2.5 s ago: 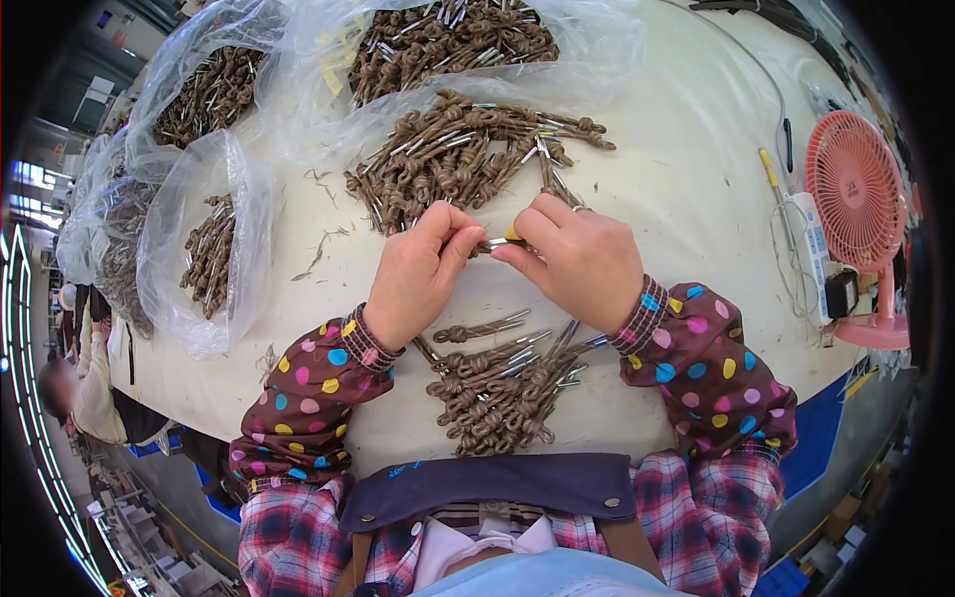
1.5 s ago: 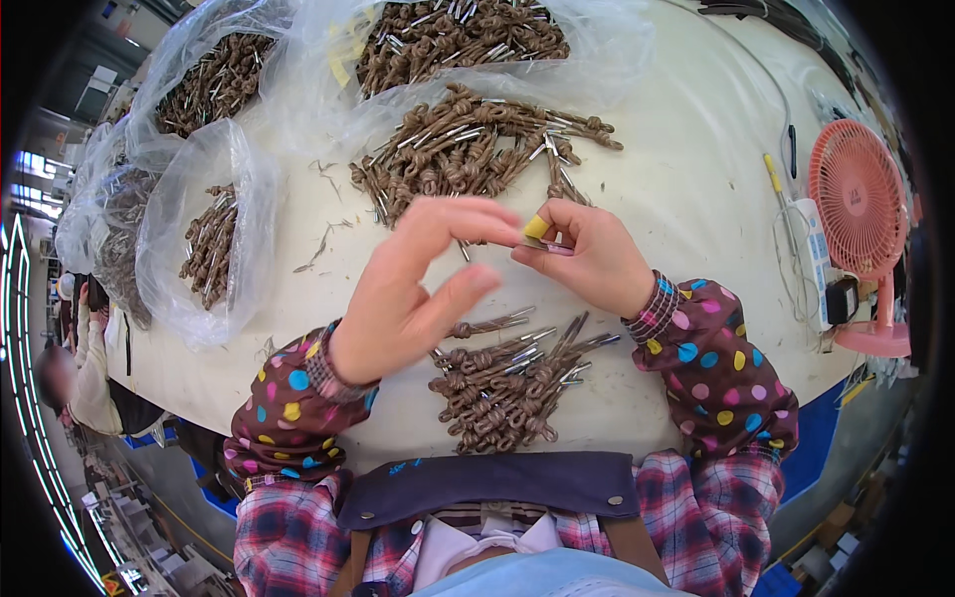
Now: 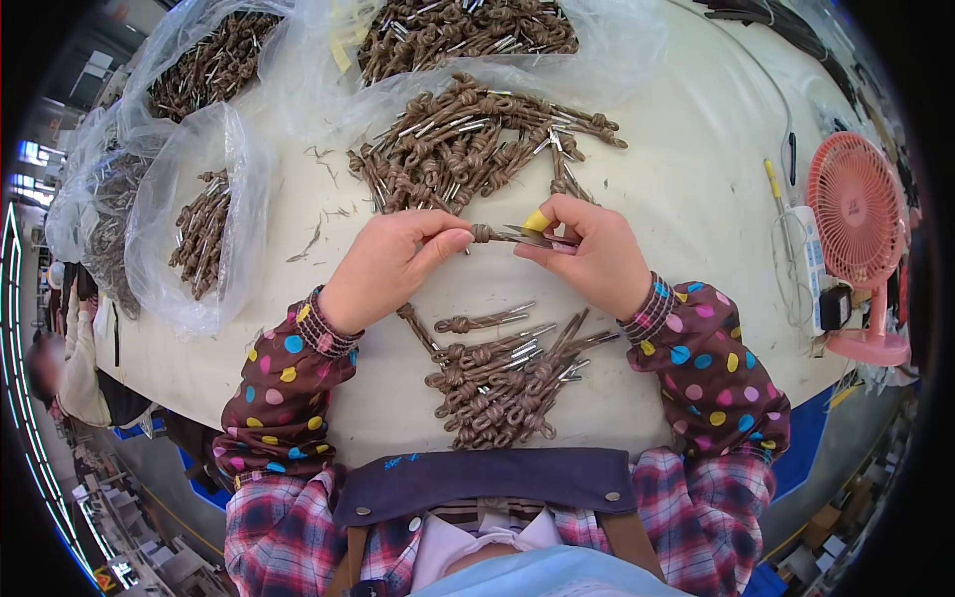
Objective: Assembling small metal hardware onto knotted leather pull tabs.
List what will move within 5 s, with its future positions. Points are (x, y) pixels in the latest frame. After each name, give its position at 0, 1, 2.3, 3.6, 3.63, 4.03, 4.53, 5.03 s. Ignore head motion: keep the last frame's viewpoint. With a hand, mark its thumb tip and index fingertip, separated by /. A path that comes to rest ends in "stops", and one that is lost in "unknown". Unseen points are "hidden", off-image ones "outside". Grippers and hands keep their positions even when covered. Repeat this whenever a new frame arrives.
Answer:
small metal thread snips: (537, 236) (532, 238) (508, 243) (531, 232) (530, 232) (530, 229) (523, 270) (554, 210)
brown knotted pull tab: (492, 234) (497, 242) (489, 247) (499, 224) (497, 225) (499, 234) (484, 314) (484, 314)
brown knotted pull tab: hidden hidden hidden hidden hidden hidden (461, 226) (498, 223)
left hand: (452, 232)/(456, 218) (482, 246)/(481, 232) (479, 230)/(474, 228) (457, 235)/(484, 204) (460, 236)/(483, 206) (462, 227)/(472, 215) (444, 226)/(458, 211) (477, 241)/(474, 200)
right hand: (521, 251)/(537, 233) (517, 248)/(530, 229) (507, 256)/(536, 239) (520, 244)/(537, 222) (520, 244)/(537, 222) (520, 241)/(532, 221) (506, 288)/(512, 267) (528, 216)/(539, 205)

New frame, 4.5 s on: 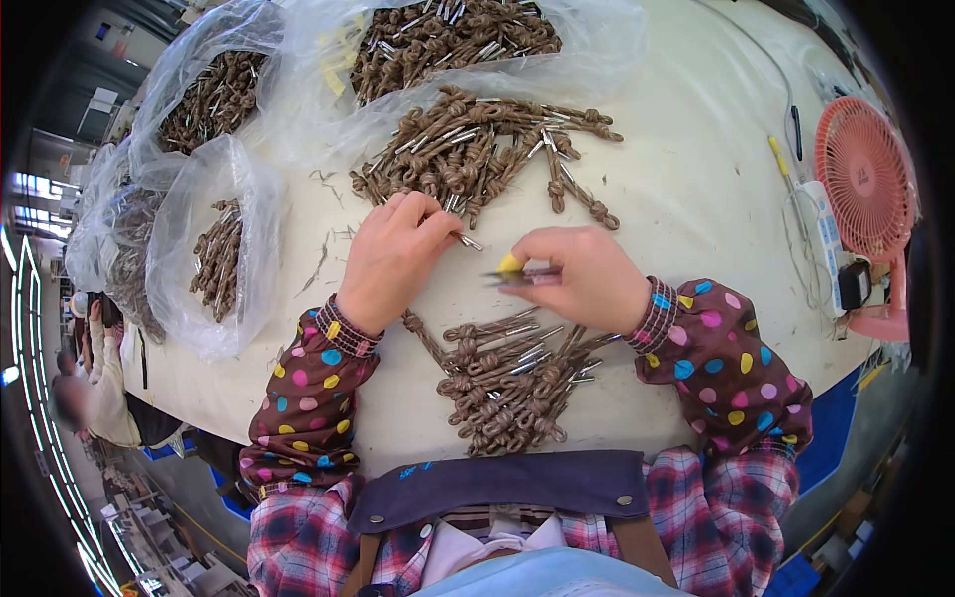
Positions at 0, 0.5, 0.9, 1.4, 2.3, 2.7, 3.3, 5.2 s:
small metal thread snips: (522, 276) (546, 213) (542, 220) (521, 235) (502, 248) (503, 248) (525, 233) (506, 253)
brown knotted pull tab: (460, 237) (492, 232) (484, 233) (495, 247) (479, 254) (478, 255) (490, 244) (485, 258)
left hand: (443, 239)/(455, 223) (473, 252)/(467, 211) (467, 249)/(459, 211) (478, 248)/(480, 232) (473, 239)/(471, 243) (475, 239)/(472, 243) (474, 243)/(468, 227) (475, 259)/(471, 244)
right hand: (507, 295)/(511, 274) (521, 221)/(531, 210) (521, 224)/(528, 205) (509, 247)/(521, 237) (502, 260)/(539, 247) (503, 259)/(540, 248) (510, 247)/(524, 243) (513, 265)/(538, 248)

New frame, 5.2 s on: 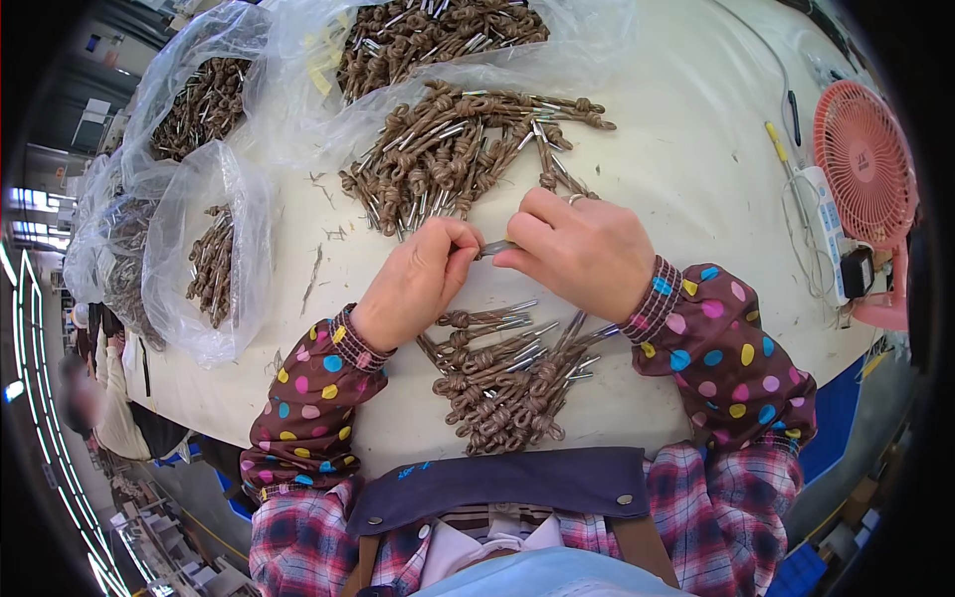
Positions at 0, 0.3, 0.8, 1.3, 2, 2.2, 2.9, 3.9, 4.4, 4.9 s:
small metal thread snips: (500, 248) (499, 250) (521, 257) (530, 239) (525, 229) (527, 227) (531, 227) (527, 236) (521, 240) (518, 237)
brown knotted pull tab: hidden hidden hidden (427, 218) (489, 229) (477, 234) (485, 225) (510, 257) stops
left hand: (470, 255)/(465, 240) (471, 256)/(465, 240) (447, 226)/(435, 214) (445, 220)/(429, 204) (472, 241)/(472, 217) (464, 224)/(464, 224) (465, 242)/(464, 208) (472, 249)/(455, 232) (477, 253)/(470, 235) (482, 256)/(472, 228)
right hand: (508, 260)/(533, 242) (506, 262)/(530, 244) (512, 272)/(526, 244) (514, 261)/(514, 223) (522, 233)/(524, 212) (518, 235)/(520, 215) (528, 230)/(528, 209) (517, 241)/(498, 195) (512, 249)/(505, 215) (519, 243)/(512, 208)

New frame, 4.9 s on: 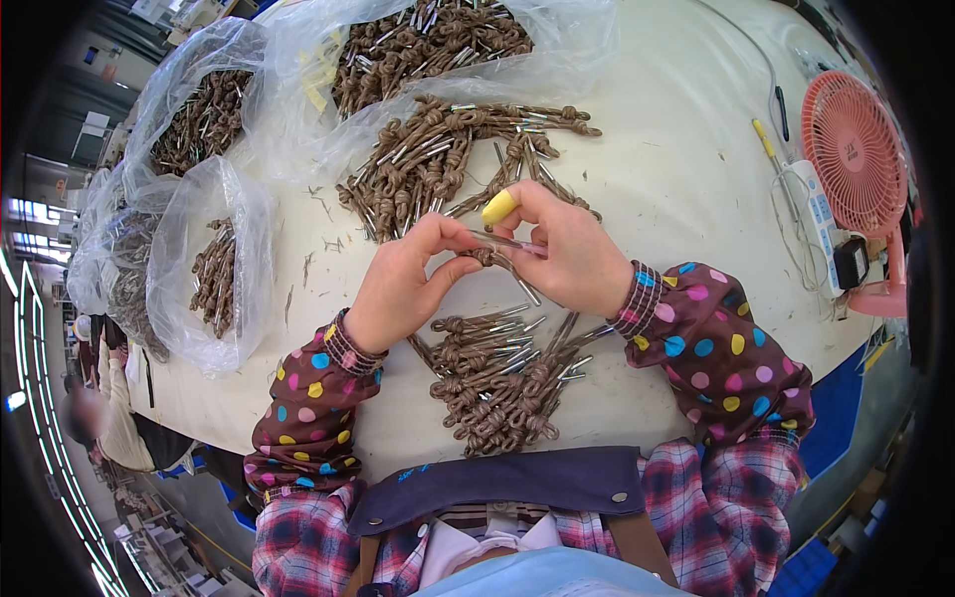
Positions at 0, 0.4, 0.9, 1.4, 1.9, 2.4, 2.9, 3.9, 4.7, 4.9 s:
small metal thread snips: (509, 243) (509, 243) (528, 240) (517, 233) (492, 248) (529, 216) (519, 232) (494, 250) (513, 247) (523, 238)
brown knotted pull tab: (503, 264) (504, 266) (486, 249) (484, 252) (473, 256) (494, 249) (480, 243) (473, 255) (473, 246) (480, 233)
left hand: (474, 263)/(464, 236) (472, 265)/(461, 241) (468, 257)/(470, 231) (462, 241)/(462, 241) (468, 242)/(466, 243) (461, 234)/(462, 231) (469, 254)/(469, 229) (464, 242)/(463, 240) (447, 231)/(446, 223) (407, 217)/(416, 188)
right hand: (510, 250)/(502, 216) (509, 250)/(503, 217) (510, 253)/(507, 209) (500, 246)/(515, 203) (499, 257)/(524, 245) (509, 223)/(529, 209) (506, 246)/(517, 223) (496, 261)/(521, 242) (503, 263)/(512, 231) (512, 249)/(522, 220)

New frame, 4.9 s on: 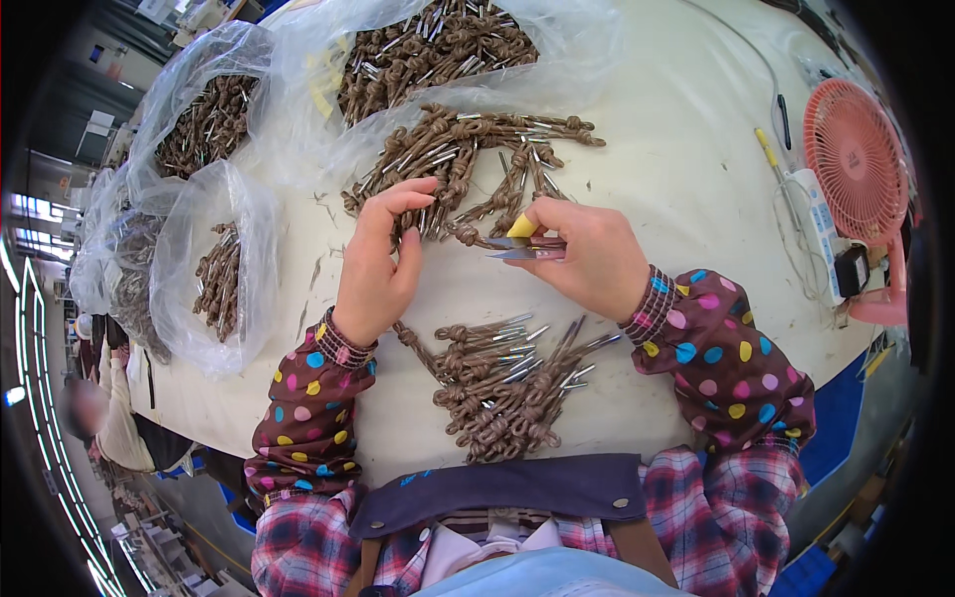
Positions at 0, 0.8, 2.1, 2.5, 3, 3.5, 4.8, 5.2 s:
small metal thread snips: (528, 248) (537, 261) (511, 244) (516, 243) (494, 246) (535, 218) (529, 227) (521, 221)
brown knotted pull tab: hidden (485, 271) (480, 250) (474, 252) (472, 257) (489, 249) (484, 247) (482, 240)
left hand: (413, 225)/(422, 197) (452, 210)/(459, 193) (465, 253)/(463, 236) (460, 238)/(455, 236) (466, 242)/(455, 238) (463, 239)/(456, 235) (465, 254)/(461, 240) (458, 249)/(453, 235)
right hand: (517, 258)/(528, 230) (513, 274)/(528, 259) (499, 257)/(510, 233) (502, 260)/(509, 227) (493, 259)/(528, 241) (504, 228)/(527, 211) (500, 250)/(510, 229) (506, 240)/(531, 213)

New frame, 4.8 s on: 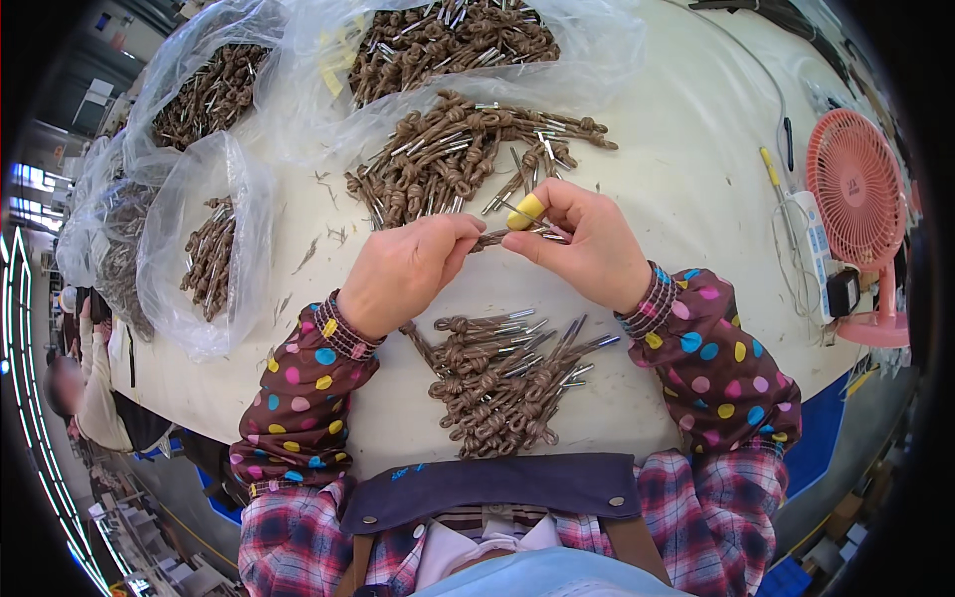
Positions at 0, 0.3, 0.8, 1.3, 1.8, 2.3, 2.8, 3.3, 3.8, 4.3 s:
small metal thread snips: (537, 222) (531, 216) (500, 239) (536, 220) (506, 351) (516, 227) (524, 228) (520, 232) (517, 218) (491, 234)
brown knotted pull tab: (491, 239) (488, 233) (482, 249) (491, 238) (476, 362) hidden hidden hidden hidden hidden
brown knotted pull tab: hidden hidden hidden hidden hidden (471, 206) (478, 217) (489, 231) (478, 232) (471, 240)
left hand: (470, 245)/(469, 230) (463, 239)/(459, 225) (471, 247)/(470, 234) (468, 243)/(464, 230) (501, 198)/(506, 164) (478, 214)/(465, 196) (458, 230)/(460, 187) (460, 237)/(470, 218) (456, 218)/(456, 226) (465, 223)/(464, 230)
right hand: (507, 244)/(518, 223) (515, 234)/(541, 209) (510, 259)/(538, 243) (514, 242)/(538, 206) (498, 371)/(510, 329) (496, 230)/(506, 202) (519, 241)/(524, 230) (511, 241)/(527, 226) (507, 234)/(531, 204) (498, 248)/(526, 233)

